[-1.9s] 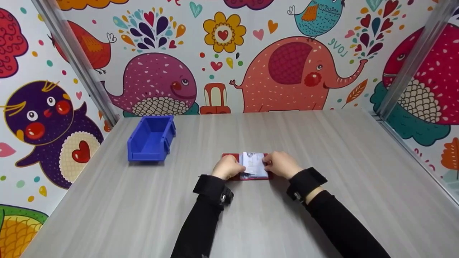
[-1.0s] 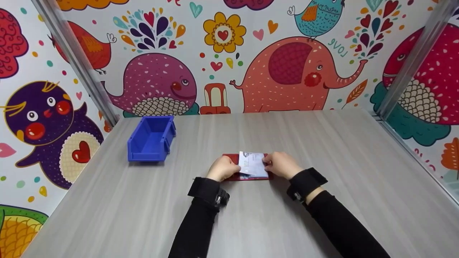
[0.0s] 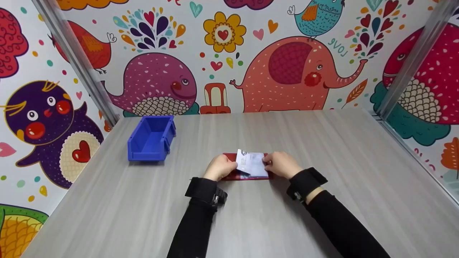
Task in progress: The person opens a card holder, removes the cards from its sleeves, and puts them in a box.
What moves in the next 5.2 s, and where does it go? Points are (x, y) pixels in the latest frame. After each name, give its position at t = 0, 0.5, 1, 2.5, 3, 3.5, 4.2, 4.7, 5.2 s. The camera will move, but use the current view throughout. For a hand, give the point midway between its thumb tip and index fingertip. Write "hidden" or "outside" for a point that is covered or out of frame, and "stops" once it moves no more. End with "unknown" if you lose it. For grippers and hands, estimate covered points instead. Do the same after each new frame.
white printed card: (245, 162) (244, 161) (239, 159) (224, 145) (198, 138) (172, 131) (148, 130) (149, 135) (155, 140)
left hand: (231, 170) (229, 168) (225, 165) (211, 154) (186, 148) (163, 145) (143, 146) (143, 149) (149, 148)

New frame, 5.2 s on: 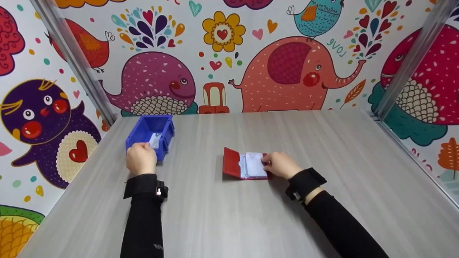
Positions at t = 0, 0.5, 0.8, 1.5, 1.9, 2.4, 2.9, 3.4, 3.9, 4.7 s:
left hand: (147, 148) (164, 141) (181, 141) (211, 146) (221, 153) (227, 164) (227, 168) (226, 173) (225, 174) unknown

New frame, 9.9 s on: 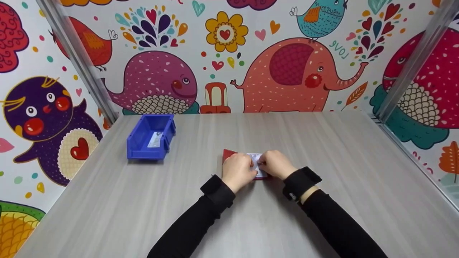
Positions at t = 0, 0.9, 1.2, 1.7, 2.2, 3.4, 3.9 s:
left hand: (251, 174) (247, 172) (247, 172) (248, 171) (241, 168) (225, 173) (225, 174)

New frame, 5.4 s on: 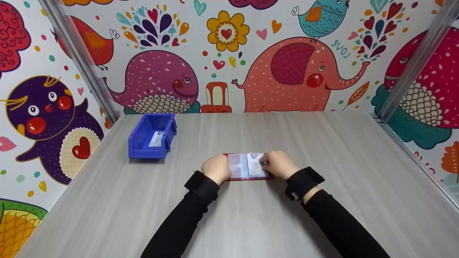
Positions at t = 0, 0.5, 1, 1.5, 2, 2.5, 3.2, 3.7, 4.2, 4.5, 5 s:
left hand: (226, 172) (227, 172) (226, 173) (226, 172) (226, 173) (229, 170) (241, 169) (242, 172) (246, 172) stops

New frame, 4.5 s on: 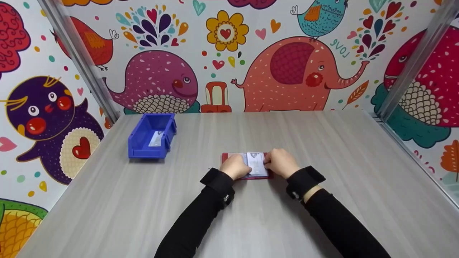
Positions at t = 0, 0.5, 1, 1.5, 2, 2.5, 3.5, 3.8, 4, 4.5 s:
white printed card: (256, 163) (255, 164) (251, 163) (246, 162) (244, 161) (236, 156) (175, 127) (164, 125) (155, 125) (145, 132)
left hand: (247, 171) (246, 172) (241, 171) (234, 169) (233, 168) (222, 165) (167, 143) (159, 142) (152, 142) (145, 149)

